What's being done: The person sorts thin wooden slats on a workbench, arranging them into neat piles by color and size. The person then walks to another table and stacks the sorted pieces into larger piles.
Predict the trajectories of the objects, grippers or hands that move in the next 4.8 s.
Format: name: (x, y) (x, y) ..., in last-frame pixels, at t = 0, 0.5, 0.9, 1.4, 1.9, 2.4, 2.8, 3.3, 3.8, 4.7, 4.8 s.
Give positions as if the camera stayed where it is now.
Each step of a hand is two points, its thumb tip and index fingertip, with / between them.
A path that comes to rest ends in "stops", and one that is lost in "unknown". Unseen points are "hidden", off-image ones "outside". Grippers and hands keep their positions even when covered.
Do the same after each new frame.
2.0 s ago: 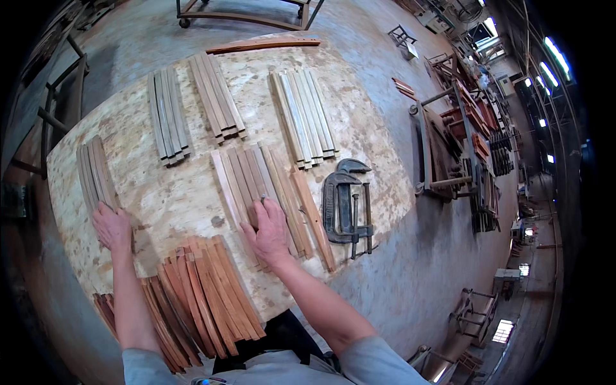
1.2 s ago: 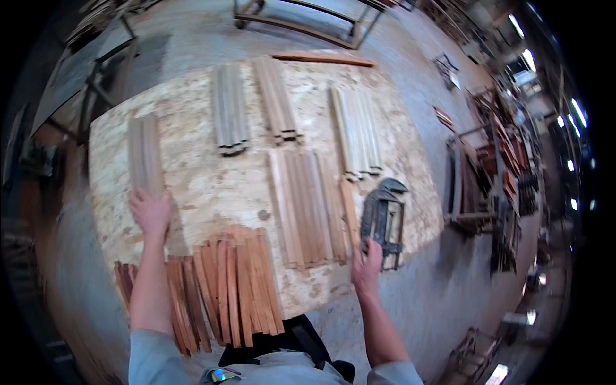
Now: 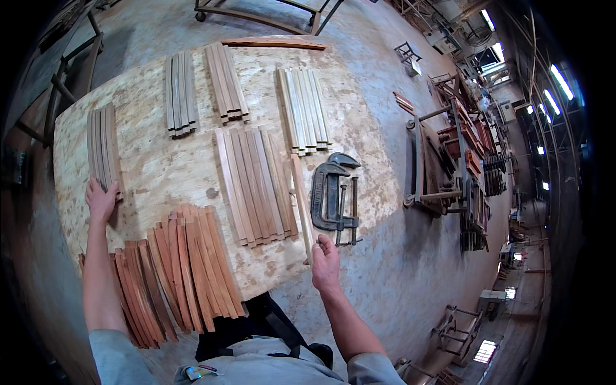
orange slat with pale yellow edge: (303, 210) (289, 228) (216, 235) (188, 229) (164, 198) (156, 193) (141, 184) (125, 164) (130, 161) (131, 151) (129, 152)
left hand: (113, 185)/(90, 176) (270, 264)/(265, 249) (242, 263)/(249, 256) (202, 256)/(213, 245) (161, 220)/(178, 210) (149, 211)/(169, 201) (140, 200)/(153, 192) (136, 184)/(136, 186) (137, 182)/(140, 182) (136, 180)/(126, 178) (133, 181)/(124, 179)
right hand: (315, 245)/(317, 236) (305, 261)/(305, 249) (280, 278)/(285, 259) (316, 260)/(313, 255) (302, 274)/(298, 269) (305, 272)/(299, 265) (305, 271)/(303, 261) outside/(249, 374) outside (327, 151)/(333, 138) (325, 149)/(327, 136)

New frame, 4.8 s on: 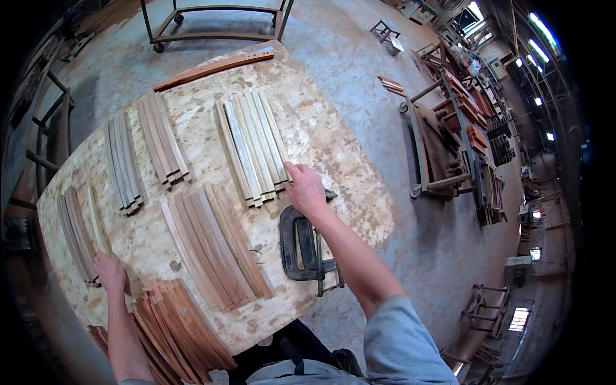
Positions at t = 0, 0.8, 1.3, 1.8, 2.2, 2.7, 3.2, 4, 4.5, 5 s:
right hand: (290, 182)/(288, 167) (278, 192)/(280, 164) (265, 200)/(266, 171) (266, 198)/(278, 164) (285, 185)/(290, 158) (266, 195)/(267, 169) (254, 197)/(247, 176) (278, 296)/(274, 298) (286, 297)/(276, 299) (242, 288)/(248, 294)

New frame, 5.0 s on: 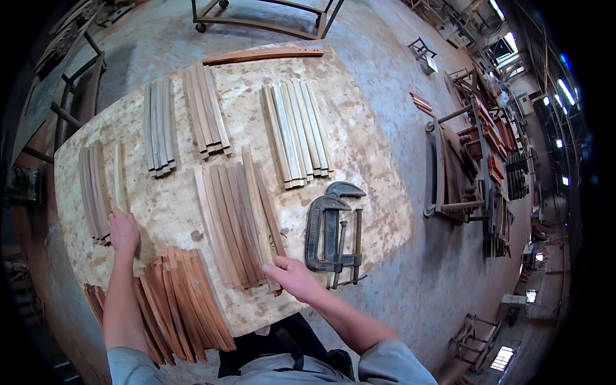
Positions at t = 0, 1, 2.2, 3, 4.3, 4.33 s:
orange slat with pale yellow edge: (120, 188) (120, 188) (122, 187) (237, 240) (356, 235) (359, 234)
orange-brown slat with a hole: (269, 214) (269, 214) (269, 218) (279, 246) (352, 236) (355, 235)
tan wooden slat: (258, 217) (274, 145) (269, 137) stops
left hand: (129, 217)/(118, 212) (128, 217)/(117, 213) (132, 214)/(120, 212) (246, 284)/(241, 269) (237, 284)/(223, 263) (237, 284)/(223, 263)
right hand: (263, 268)/(266, 276) (277, 192)/(291, 195) (279, 244)/(282, 240) (288, 272)/(282, 269) (348, 257)/(352, 249) (350, 257)/(354, 249)

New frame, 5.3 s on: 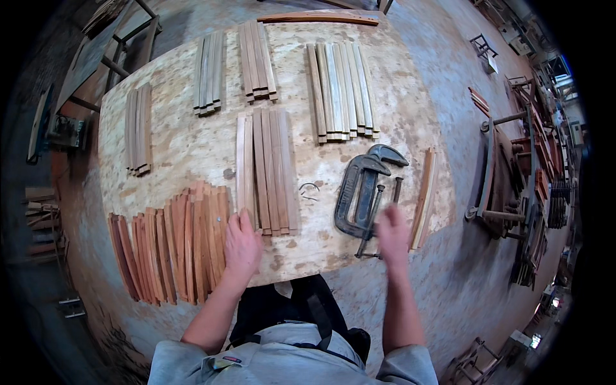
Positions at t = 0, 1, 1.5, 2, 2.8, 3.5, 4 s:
bunch of pale pinkish slats: (245, 171) (304, 199) (312, 214) (313, 211) (313, 198) (317, 204) (317, 204)
bunch of brown slats: (271, 171) (271, 171) (271, 171) (270, 170) (263, 196) (280, 211) (282, 218)
left hand: (254, 233)/(242, 211) (298, 257)/(290, 229) (312, 271)/(293, 243) (280, 231)/(265, 207) (265, 249)/(256, 218) (272, 266)/(263, 240) (272, 270)/(265, 245)
right hand: (377, 217)/(386, 208) (322, 251)/(313, 250) (323, 273)/(332, 256) (315, 270)/(334, 245) (312, 253)/(328, 226) (279, 253)/(292, 231) (284, 252)/(291, 232)

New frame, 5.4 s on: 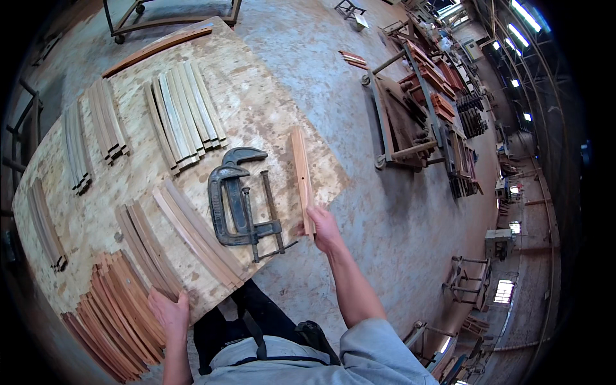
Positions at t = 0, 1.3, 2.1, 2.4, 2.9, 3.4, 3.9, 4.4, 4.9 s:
orange slat with pale yellow edge: (307, 180) (149, 272) (145, 276) (143, 275) (144, 279) (145, 285) (169, 266) (176, 242) (179, 238)
orange-brown slat with a hole: (301, 180) (188, 236) (183, 250) (180, 251) (186, 237) (184, 235) (184, 243) hidden hidden
left hand: (180, 296)/(149, 286) (175, 296)/(169, 282) (165, 294)/(160, 281) (164, 294)/(158, 280) (168, 295)/(164, 286) (166, 294)/(165, 281) (182, 284)/(171, 275) (189, 286)/(153, 270) (177, 291)/(150, 279)
right hand: (305, 212)/(306, 212) (220, 283)/(219, 267) (221, 290)/(218, 268) (214, 296)/(215, 275) (215, 283)/(224, 273) (212, 274)/(224, 270) (197, 298)/(196, 289) (203, 277)/(203, 266) (210, 268)/(208, 260)

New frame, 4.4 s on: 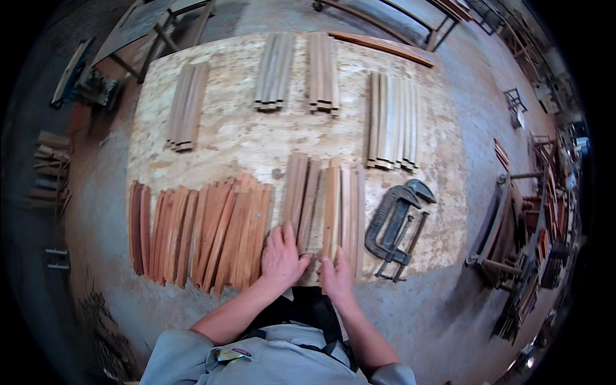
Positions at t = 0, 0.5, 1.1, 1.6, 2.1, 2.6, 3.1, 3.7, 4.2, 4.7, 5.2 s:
orange slat with pale yellow edge: (331, 217) (341, 216) (344, 214) (345, 214) (344, 214) (343, 214) (345, 212) (345, 216) (340, 211) (293, 208) (283, 208)
bunch of reddish-orange slats: (218, 231) (218, 231) (218, 231) (217, 226) (215, 228) (182, 228) (227, 228) stops
left hand: (305, 256)/(285, 222) (297, 254)/(282, 228) (210, 259)/(203, 249) (209, 258)/(205, 252) (234, 258)/(206, 237) (197, 253)/(175, 240) (246, 259)/(220, 241) (189, 253)/(177, 244) (216, 244)/(205, 230) (300, 256)/(302, 249) (297, 254)/(295, 247)
right hand: (324, 257)/(327, 249) (337, 255)/(338, 248) (350, 255)/(354, 243) (350, 253)/(356, 242) (350, 253)/(355, 244) (350, 254)/(354, 242) (350, 253)/(354, 241) (349, 253)/(354, 245) (343, 254)/(346, 247) (300, 263)/(305, 245) (295, 266)/(300, 244)

